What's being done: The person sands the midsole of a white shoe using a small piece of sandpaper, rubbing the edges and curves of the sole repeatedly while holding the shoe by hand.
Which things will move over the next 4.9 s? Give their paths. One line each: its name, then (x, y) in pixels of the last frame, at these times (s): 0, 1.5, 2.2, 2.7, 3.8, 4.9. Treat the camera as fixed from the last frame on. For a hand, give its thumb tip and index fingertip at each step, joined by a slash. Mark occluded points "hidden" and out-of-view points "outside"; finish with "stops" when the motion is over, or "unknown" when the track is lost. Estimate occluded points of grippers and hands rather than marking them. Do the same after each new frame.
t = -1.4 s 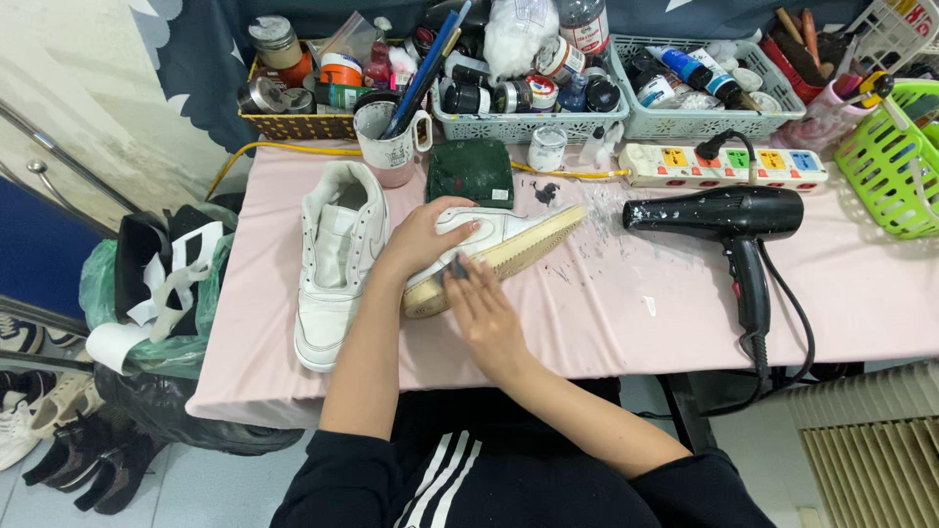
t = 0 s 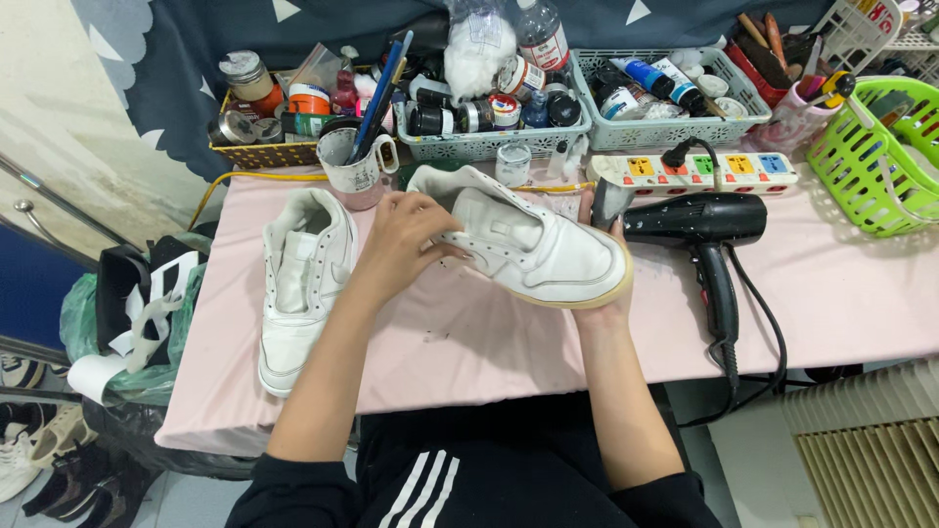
white sneaker with yellowed sole: (521, 242) (479, 218) (488, 217) (476, 218) (429, 250) (434, 265)
small dark gray sandpaper piece: (606, 205) (594, 245) (543, 266) (546, 251) (486, 282) (473, 257)
left hand: (457, 256)/(457, 230) (514, 283)/(514, 224) (519, 277)/(535, 217) (519, 284)/(523, 222) (481, 317)/(459, 279) (431, 349)/(402, 314)
right hand: (621, 221)/(601, 190) (599, 260)/(603, 232) (567, 276)/(550, 266) (564, 270)/(551, 261) (503, 308)/(487, 296) (483, 297)/(467, 271)

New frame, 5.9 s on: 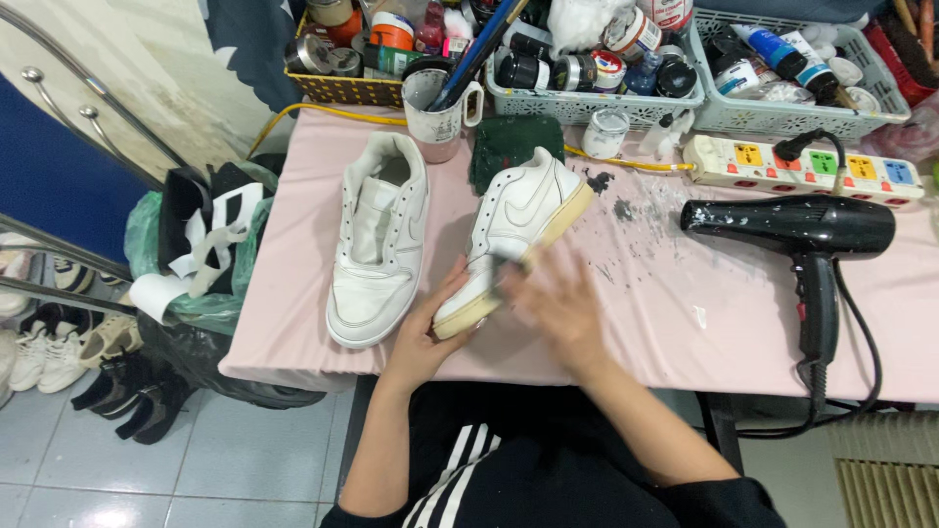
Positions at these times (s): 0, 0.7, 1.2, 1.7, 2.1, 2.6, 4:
small dark gray sandpaper piece: (506, 273) (527, 252) (526, 250) (493, 263) (483, 273) (527, 233) (463, 309)
left hand: (472, 334)/(466, 276) (481, 318)/(454, 271) (478, 314)/(459, 268) (477, 312)/(449, 262) (474, 315)/(450, 264) (474, 314)/(450, 265) (473, 327)/(453, 268)
right hand: (531, 298)/(506, 275) (533, 286)/(521, 260) (525, 284)/(514, 265) (505, 297)/(494, 283) (498, 300)/(484, 287) (554, 260)/(536, 239) (493, 327)/(472, 312)

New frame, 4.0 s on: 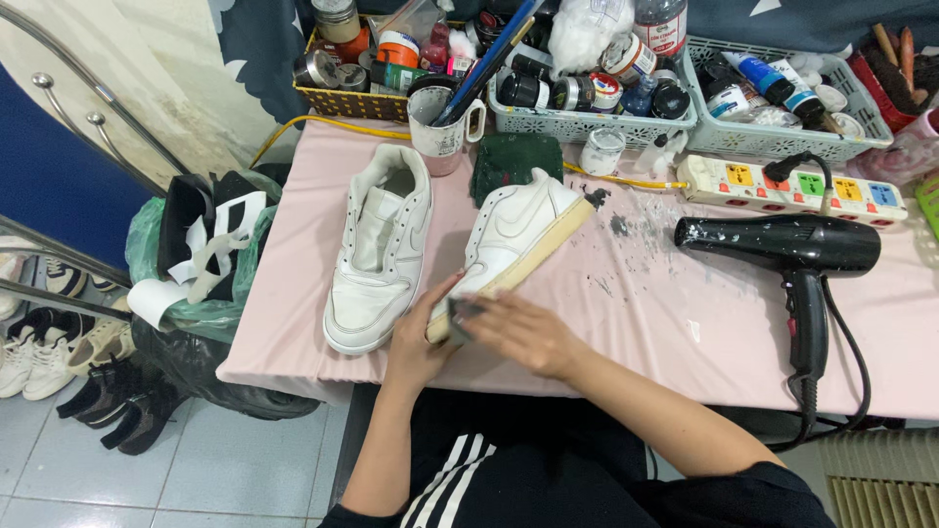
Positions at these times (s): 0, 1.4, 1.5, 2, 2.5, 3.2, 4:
white sneaker with yellowed sole: (509, 249) (502, 257) (503, 258) (515, 255) (497, 263) (598, 216) (630, 212)
small dark gray sandpaper piece: (462, 315) (558, 222) (560, 223) (600, 204) (596, 213) (718, 178) (734, 192)
left hand: (472, 334)/(453, 276) (473, 326)/(453, 277) (474, 329)/(455, 279) (476, 325)/(454, 276) (568, 195)/(519, 192) (703, 132)/(624, 155) (720, 167)/(682, 169)
right hand: (491, 333)/(471, 319) (571, 242)/(556, 229) (578, 243)/(555, 227) (603, 234)/(591, 216) (605, 232)/(598, 209) (703, 222)/(698, 194) (724, 230)/(726, 210)

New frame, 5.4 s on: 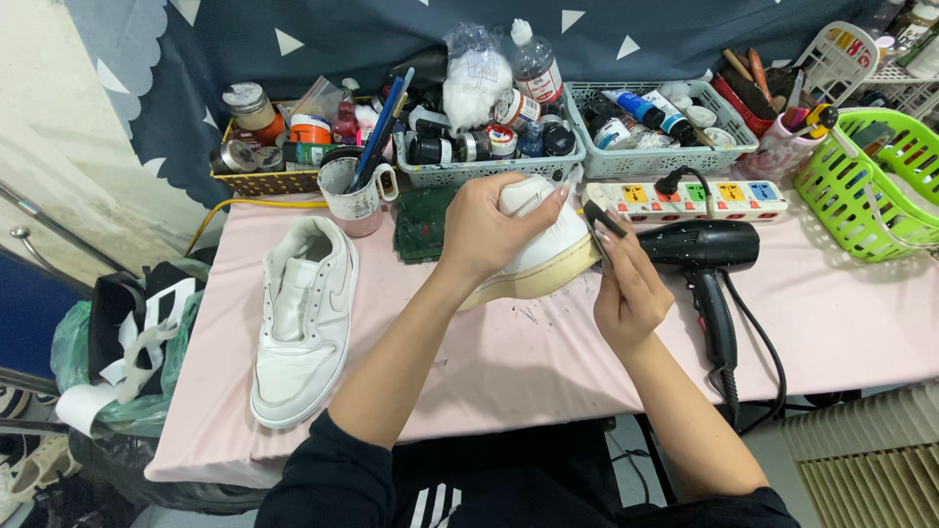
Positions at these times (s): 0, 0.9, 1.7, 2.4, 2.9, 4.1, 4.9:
white sneaker with yellowed sole: (525, 249) (501, 248) (446, 282) (434, 289) (423, 303) (504, 249) (501, 238)
small dark gray sandpaper piece: (603, 221) (584, 241) (528, 257) (445, 350) (445, 321) (518, 296) (511, 293)
left hand: (564, 200)/(550, 202) (547, 225)/(523, 223) (419, 292)/(406, 285) (397, 306)/(384, 316) (363, 323)/(360, 323) (484, 221)/(477, 250) (475, 215)/(469, 244)
right hand: (610, 249)/(605, 233) (598, 269)/(585, 258) (549, 270)/(538, 251) (457, 352)/(446, 345) (462, 345)/(446, 327) (537, 303)/(528, 301) (537, 288)/(532, 285)

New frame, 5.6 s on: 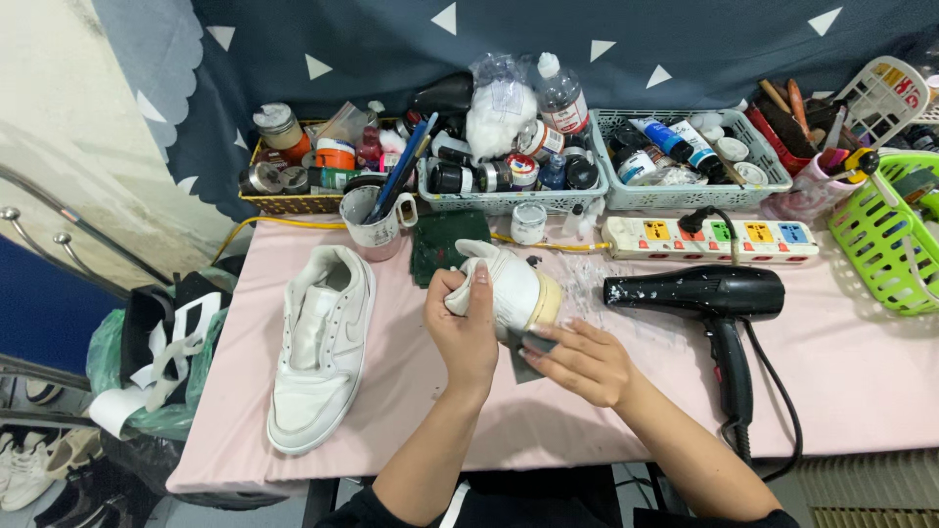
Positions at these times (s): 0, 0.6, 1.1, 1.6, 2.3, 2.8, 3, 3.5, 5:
white sneaker with yellowed sole: (511, 290) (440, 335) (440, 333) (433, 340) (441, 333) (443, 329) (439, 325) (485, 337) (503, 311)
small dark gray sandpaper piece: (530, 353) (484, 311) (439, 403) (528, 273) (501, 310) (540, 328) (547, 325) hidden (621, 283)
left hand: (479, 270)/(472, 301) (388, 347)/(382, 355) (373, 356)/(365, 355) (338, 366)/(351, 361) (369, 350)/(371, 340) (379, 342)/(377, 341) (358, 341)/(362, 335) (395, 358)/(386, 347) (425, 321)/(402, 287)
right hand: (540, 351)/(537, 353) (504, 348)/(486, 324) (471, 411)/(454, 398) (536, 312)/(525, 291) (514, 348)/(496, 328) (555, 350)/(537, 327) (568, 342)/(551, 321) (580, 281)/(557, 261) (614, 285)/(588, 264)

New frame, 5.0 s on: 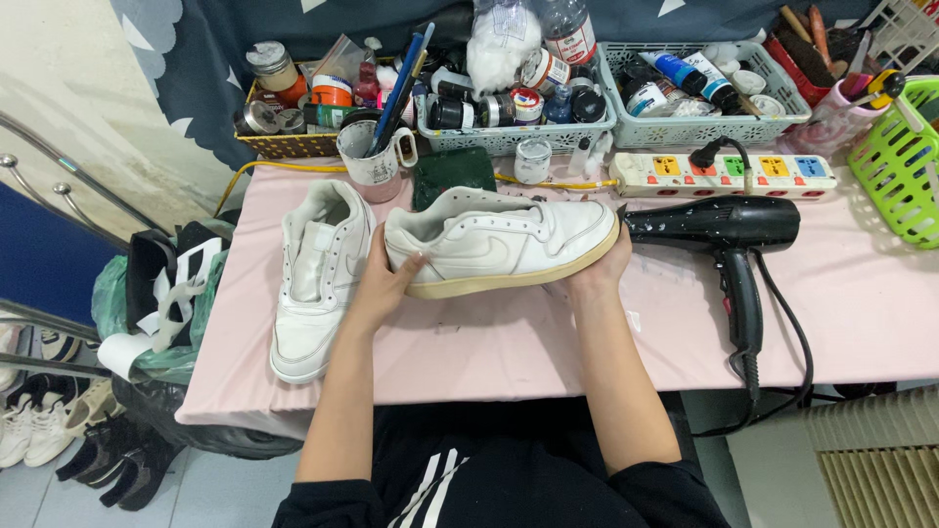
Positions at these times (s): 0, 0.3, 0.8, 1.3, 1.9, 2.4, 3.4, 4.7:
white sneaker with yellowed sole: (502, 243) (506, 255) (468, 266) (462, 272) (455, 266) (455, 266) (500, 254) (483, 229)
small dark gray sandpaper piece: (622, 216) (611, 217) (601, 215) (558, 237) (555, 244) (549, 239) (497, 279) (494, 287)
left hand: (424, 252)/(399, 219) (438, 252)/(418, 228) (479, 286)/(465, 258) (476, 293)/(458, 283) (472, 283)/(457, 275) (475, 282)/(460, 275) (485, 228)/(477, 233) (489, 270)/(483, 259)
right hand: (615, 218)/(588, 196) (615, 217)/(598, 210) (617, 209)/(615, 207) (570, 250)/(567, 234) (563, 257)/(561, 237) (558, 258)/(559, 233) (514, 303)/(492, 288) (515, 294)/(499, 278)

